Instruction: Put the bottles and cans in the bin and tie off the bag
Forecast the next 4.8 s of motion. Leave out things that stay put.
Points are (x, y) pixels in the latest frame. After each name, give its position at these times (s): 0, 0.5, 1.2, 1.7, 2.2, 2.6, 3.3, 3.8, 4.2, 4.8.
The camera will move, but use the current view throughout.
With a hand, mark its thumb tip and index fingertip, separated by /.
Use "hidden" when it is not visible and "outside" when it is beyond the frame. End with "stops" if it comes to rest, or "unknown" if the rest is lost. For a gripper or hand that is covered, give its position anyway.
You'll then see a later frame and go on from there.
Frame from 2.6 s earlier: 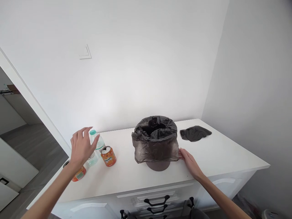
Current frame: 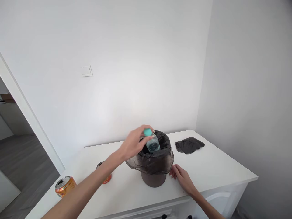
black bin liner bag: (153, 156) (153, 156) (153, 156) (153, 156) (153, 156) (153, 156) (155, 152) (149, 159) (148, 167) (150, 145)
orange soda can: (105, 175) (105, 175) (128, 130) (153, 149) (153, 149) (153, 149) (153, 149) (153, 149) (153, 149) hidden
orange soda can: (66, 187) (66, 187) (66, 187) (66, 187) (69, 188) (85, 175) (155, 150) stops
left hand: (153, 136)/(155, 133) (120, 136)/(121, 137) (131, 131)/(125, 122) (116, 138)/(113, 136) (71, 186)/(68, 176) (87, 168)/(82, 164) (143, 140)/(139, 134) (139, 149)/(131, 160) (128, 153)/(129, 164) (121, 129)/(114, 128)
right hand: (173, 165)/(171, 172) (172, 166)/(170, 173) (172, 167)/(171, 173) (173, 166)/(170, 172) (172, 167)/(171, 174) (172, 167)/(170, 173) (173, 166)/(172, 172) (181, 149)/(174, 152) (172, 143)/(174, 146) (181, 126)/(184, 119)

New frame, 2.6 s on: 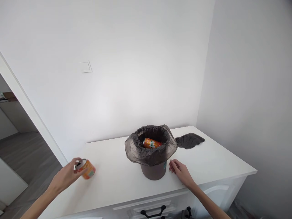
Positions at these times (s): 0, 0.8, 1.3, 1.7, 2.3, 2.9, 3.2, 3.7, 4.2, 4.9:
black bin liner bag: (151, 148) (154, 147) (147, 153) (147, 161) (148, 139) (152, 153) (151, 156) (154, 152) (153, 140) (152, 139)
orange soda can: (86, 168) (154, 144) (154, 144) (154, 144) (154, 144) (154, 144) (154, 144) hidden hidden hidden
left hand: (88, 162)/(82, 158) (142, 135)/(139, 129) (138, 143)/(130, 153) (127, 147)/(129, 157) (119, 123)/(113, 122) (105, 158)/(95, 151) (112, 184)/(110, 174) (132, 145)/(133, 135) (124, 126)/(127, 124) (130, 119)/(132, 119)
right hand: (171, 160)/(169, 167) (172, 160)/(171, 166) (179, 143)/(173, 146) (171, 138)/(172, 140) (179, 120)/(182, 113) (204, 147)/(208, 140) (201, 168)/(197, 162) (173, 158)/(173, 145) (178, 123)/(175, 124) (160, 107)/(162, 113)

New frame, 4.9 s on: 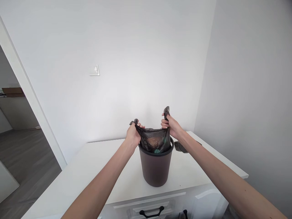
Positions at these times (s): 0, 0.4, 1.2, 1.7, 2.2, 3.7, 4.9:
black bin liner bag: (155, 139) (155, 136) (128, 138) (112, 183) (117, 188) (127, 187) (121, 182)
left hand: (136, 120)/(138, 120) (137, 114)/(140, 115) (81, 75)/(79, 89) (102, 145)/(97, 158) (118, 158)/(117, 149) (120, 149)/(124, 162) (123, 153)/(125, 159)
right hand: (164, 111)/(165, 116) (169, 113)/(169, 117) (145, 72)/(145, 77) (121, 144)/(119, 149) unknown

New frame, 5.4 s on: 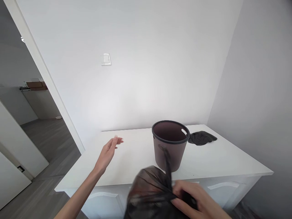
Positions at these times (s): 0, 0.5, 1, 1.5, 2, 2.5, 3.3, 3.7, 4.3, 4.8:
black bin liner bag: (151, 195) (241, 161) (229, 144) stops
spare black plastic bag: (202, 138) (202, 138) (202, 138) (202, 138) (202, 138) (202, 138) (200, 166) (209, 205) (201, 201) (204, 204)
left hand: (118, 138)/(123, 140) (132, 156)/(131, 155) (131, 158)/(131, 157) (131, 158)/(132, 158) (132, 158)/(133, 158) (133, 157)/(134, 158) (145, 171)/(144, 171) (180, 191)/(177, 180) (164, 181)/(161, 190) (155, 175)/(157, 168)
right hand: (172, 198)/(178, 203) (254, 156)/(260, 159) (229, 140)/(231, 141) (212, 150)/(218, 145) (185, 152)/(185, 146) (188, 142)/(194, 139) (192, 182)/(185, 173) (209, 198)/(200, 186) (222, 188)/(220, 180) (198, 196)/(190, 189)

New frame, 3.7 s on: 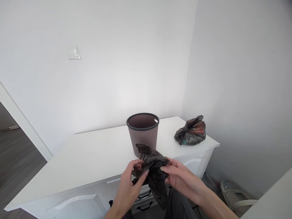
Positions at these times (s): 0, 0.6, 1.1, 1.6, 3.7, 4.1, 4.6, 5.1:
spare black plastic bag: (154, 169) (143, 165) (143, 165) (153, 161) (135, 178) (136, 176) (140, 130) (174, 97)
left hand: (145, 171)/(144, 164) (127, 164)/(126, 174) (118, 160)/(123, 156) (117, 153)/(117, 153) unknown
right hand: (162, 168)/(158, 162) (173, 159)/(174, 154) (156, 170)/(149, 165) (188, 171)/(175, 168) (178, 189)/(178, 201) (190, 160)/(183, 163) (222, 122)/(208, 127) (227, 119)/(215, 124)

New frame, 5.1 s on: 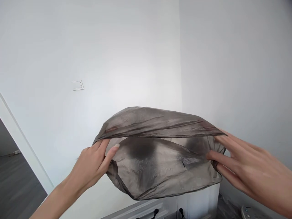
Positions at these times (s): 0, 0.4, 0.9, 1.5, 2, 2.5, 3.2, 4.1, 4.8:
spare black plastic bag: (160, 153) (156, 159) (139, 153) (141, 151) (141, 151) (141, 152) (140, 158) (142, 156) (138, 154)
left hand: (115, 146)/(111, 151) (130, 152)/(120, 150) (128, 156)/(131, 138) (127, 147)/(132, 148) (133, 168)/(136, 156) (131, 175)/(130, 174) (121, 188)/(119, 173) (119, 189)/(120, 178) (119, 188)/(121, 178)
right hand: (218, 160)/(209, 161) (205, 165)/(182, 154) (144, 145)/(137, 135) (154, 142)/(150, 143) (161, 150)/(154, 154) (159, 159)/(154, 158) (152, 154)/(148, 144) (136, 155)/(136, 153) (147, 176)/(134, 154)

